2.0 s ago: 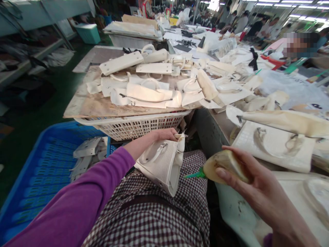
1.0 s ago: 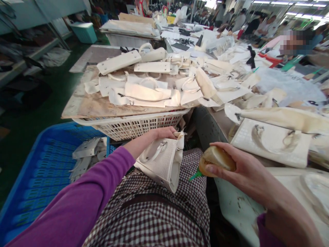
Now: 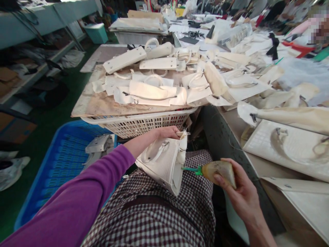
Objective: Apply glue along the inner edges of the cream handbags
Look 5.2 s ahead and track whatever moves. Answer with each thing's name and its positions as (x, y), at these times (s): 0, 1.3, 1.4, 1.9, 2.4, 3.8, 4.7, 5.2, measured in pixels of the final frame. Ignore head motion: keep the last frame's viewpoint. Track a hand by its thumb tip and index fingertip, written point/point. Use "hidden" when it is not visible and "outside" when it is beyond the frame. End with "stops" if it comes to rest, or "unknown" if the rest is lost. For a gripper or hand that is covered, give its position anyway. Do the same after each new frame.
cream handbag: (164, 161) (165, 161) (165, 161) (162, 159) (154, 163) (152, 174) (152, 179) (151, 180)
glue bottle with green nozzle: (217, 173) (220, 183) (220, 178) (228, 184) (212, 194) (215, 205) stops
left hand: (180, 143)/(180, 142) (180, 145)/(180, 143) (180, 145)/(180, 143) (177, 143)/(178, 141) (163, 143)/(164, 142) (155, 162)/(161, 167) (156, 175)/(164, 181) (154, 175)/(162, 181)
right hand: (216, 174)/(221, 163) (218, 190)/(221, 173) (220, 185)/(225, 170) (228, 184)/(226, 173) (213, 194)/(215, 185) (215, 203)/(218, 196) (214, 214)/(219, 196) (214, 211)/(220, 197)

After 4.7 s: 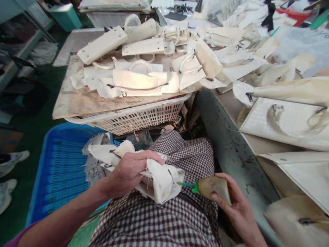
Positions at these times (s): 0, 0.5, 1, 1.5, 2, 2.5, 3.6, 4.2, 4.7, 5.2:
glue bottle with green nozzle: (213, 189) (214, 188) (222, 186) (216, 185) (216, 198) (217, 191) (215, 191) (218, 195) (215, 184) (219, 187)
right hand: (214, 194)/(218, 177) (214, 192)/(219, 179) (223, 183)/(223, 176) (216, 180)/(218, 175) (217, 192)/(214, 184) (217, 186)/(218, 181) (216, 189)/(221, 182) (216, 196)/(223, 186) (214, 184)/(222, 176) (218, 187)/(222, 176)

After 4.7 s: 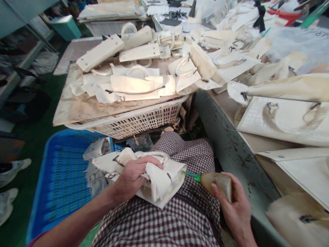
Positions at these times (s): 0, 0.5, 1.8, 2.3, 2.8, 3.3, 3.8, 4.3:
cream handbag: (148, 176) (147, 176) (164, 175) (152, 165) (146, 155) (128, 163) (138, 175) (146, 177)
glue bottle with green nozzle: (215, 185) (219, 188) (222, 163) (213, 154) (203, 142) (193, 132) (222, 161) (216, 162)
left hand: (152, 170)/(162, 173) (153, 169)/(161, 173) (136, 146)/(134, 143) (144, 167)/(131, 147) (171, 172)/(173, 170) (171, 177)/(170, 184) (159, 136)/(162, 144) (166, 143)/(166, 146)
right hand: (214, 184)/(222, 176) (218, 187)/(222, 177) (238, 161)/(209, 150) (221, 152)/(198, 145) unknown

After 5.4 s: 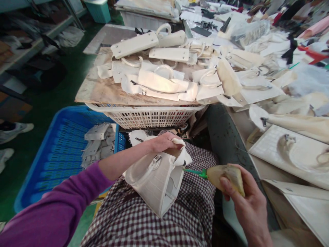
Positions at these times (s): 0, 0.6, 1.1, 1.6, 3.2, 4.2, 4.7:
cream handbag: (157, 174) (158, 174) (158, 174) (156, 171) (156, 169) (150, 165) (138, 163)
glue bottle with green nozzle: (224, 178) (221, 196) (222, 202) (247, 196) hidden (216, 196) (214, 193)
left hand: (184, 150)/(179, 151) (185, 151)/(180, 151) (187, 150)/(180, 151) (185, 139)/(177, 143) (183, 145)/(175, 148) (163, 145)/(166, 150) (159, 163)/(163, 167)
right hand: (222, 178)/(229, 168) (220, 196)/(223, 180) (220, 203)/(223, 186) (251, 195)/(245, 188) unknown

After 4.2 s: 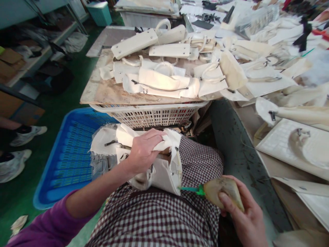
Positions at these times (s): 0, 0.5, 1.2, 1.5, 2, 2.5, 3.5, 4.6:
cream handbag: (152, 163) (139, 160) (131, 166) (132, 166) (127, 169) (126, 168) (153, 142) (152, 146)
glue bottle with green nozzle: (221, 193) (218, 191) (209, 184) (209, 178) (211, 179) (206, 173) hidden (212, 164)
left hand: (163, 142)/(167, 147) (160, 160)/(164, 164) (152, 173)/(158, 180) (151, 169)/(158, 177) (142, 173)/(152, 181) (142, 171)/(152, 175) (161, 145)/(165, 150) (158, 158)/(158, 169)
right hand: (220, 195)/(224, 180) (218, 196)/(222, 178) (210, 183)/(213, 173) (209, 180)/(215, 169) (211, 178)/(215, 169) (204, 175)/(211, 165) unknown

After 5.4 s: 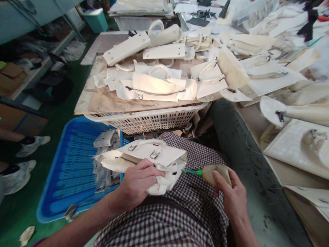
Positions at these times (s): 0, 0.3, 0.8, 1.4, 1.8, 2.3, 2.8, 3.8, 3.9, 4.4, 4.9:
cream handbag: (147, 162) (146, 161) (146, 160) (146, 161) (145, 160) (147, 160) (147, 161) (147, 161) (147, 161) (146, 161) (141, 150)
glue bottle with green nozzle: (215, 176) (212, 184) (212, 192) (213, 186) (213, 185) (216, 178) (220, 182) (214, 177) (214, 175) (223, 182) (231, 191)
left hand: (158, 177)/(156, 189) (157, 175)/(156, 187) (158, 173)/(156, 184) (158, 173)/(157, 184) (156, 172)/(155, 182) (156, 172)/(156, 184) (159, 173)/(158, 184) (161, 175)/(160, 187) (161, 175)/(160, 186) (159, 172)/(160, 182) (149, 144)/(153, 146)
right hand: (215, 171)/(218, 168) (212, 181)/(215, 175) (212, 188)/(215, 181) (213, 181)/(218, 175) (214, 181)/(219, 175) (215, 177)/(224, 172) (218, 178)/(225, 173) (213, 174)/(218, 169) (214, 173)/(218, 168) (223, 177)/(218, 177) (242, 191)/(227, 182)

